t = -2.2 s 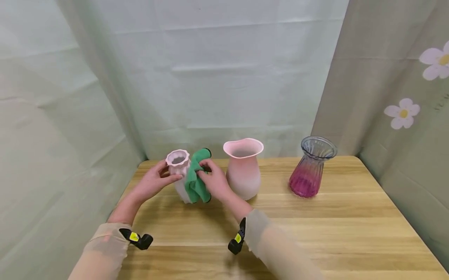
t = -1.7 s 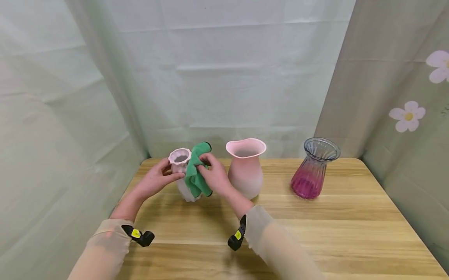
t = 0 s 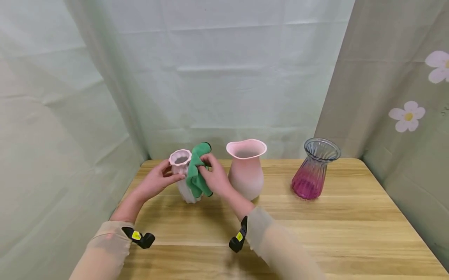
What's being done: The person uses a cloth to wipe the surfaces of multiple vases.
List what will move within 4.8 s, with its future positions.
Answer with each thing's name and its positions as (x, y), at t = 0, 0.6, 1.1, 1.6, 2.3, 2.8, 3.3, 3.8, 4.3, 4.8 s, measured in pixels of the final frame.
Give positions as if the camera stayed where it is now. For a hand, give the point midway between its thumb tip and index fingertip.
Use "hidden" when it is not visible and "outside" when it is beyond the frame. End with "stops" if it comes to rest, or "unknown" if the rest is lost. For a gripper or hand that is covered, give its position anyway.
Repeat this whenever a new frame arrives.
green cloth: (196, 172) (197, 173) (201, 185) (202, 185) (203, 182) (204, 181) (203, 182) (203, 180) (201, 177) (196, 172)
right hand: (190, 163) (190, 165) (195, 178) (196, 178) (199, 175) (199, 175) (199, 175) (199, 174) (196, 170) (189, 163)

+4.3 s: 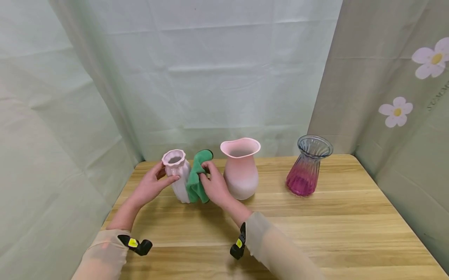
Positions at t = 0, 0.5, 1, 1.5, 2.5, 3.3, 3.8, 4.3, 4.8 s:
green cloth: (196, 177) (191, 172) (191, 172) (196, 183) (191, 171) (193, 177) (196, 185) (193, 175) (190, 169)
right hand: (191, 170) (184, 164) (183, 165) (189, 178) (183, 164) (186, 171) (190, 179) (185, 167) (182, 162)

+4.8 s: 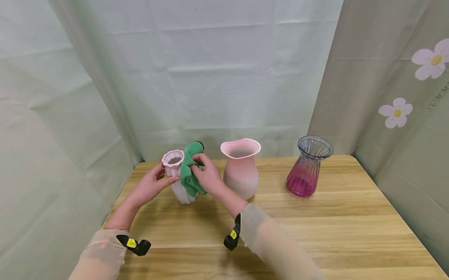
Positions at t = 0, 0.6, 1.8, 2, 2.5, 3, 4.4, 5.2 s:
green cloth: (190, 170) (195, 183) (199, 181) (199, 180) (199, 180) (199, 178) (192, 172) (195, 186)
right hand: (182, 163) (189, 177) (193, 175) (193, 174) (193, 173) (193, 173) (184, 164) (189, 178)

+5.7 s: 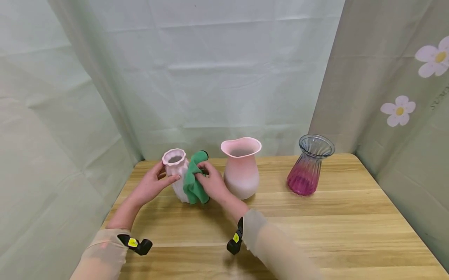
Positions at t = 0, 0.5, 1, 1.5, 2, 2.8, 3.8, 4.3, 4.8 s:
green cloth: (194, 178) (191, 170) (194, 178) (197, 184) (193, 173) (191, 171) (198, 180) (199, 177) (203, 179)
right hand: (187, 170) (183, 163) (188, 171) (191, 178) (186, 164) (184, 164) (194, 175) (195, 174) (198, 180)

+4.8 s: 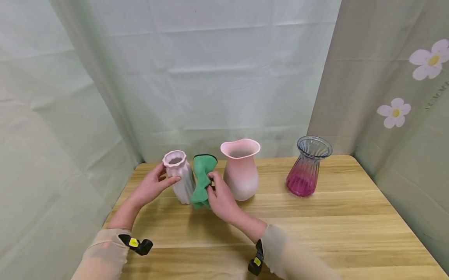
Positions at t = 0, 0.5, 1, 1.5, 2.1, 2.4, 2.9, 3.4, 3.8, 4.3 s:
green cloth: (203, 180) (212, 191) (257, 202) (290, 198) (290, 193) (288, 191) (285, 185) (275, 168) (262, 166) (257, 168)
right hand: (198, 181) (213, 191) (260, 201) (294, 195) (294, 192) (291, 191) (287, 184) (274, 168) (256, 161) (250, 157)

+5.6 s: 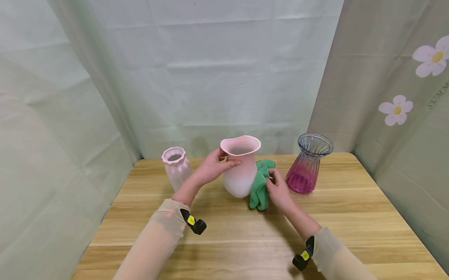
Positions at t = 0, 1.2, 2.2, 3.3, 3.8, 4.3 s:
green cloth: (261, 185) (258, 168) (260, 178) (269, 165) (272, 164) (274, 165)
right hand: (256, 175) (251, 159) (254, 168) (267, 156) (270, 157) (272, 158)

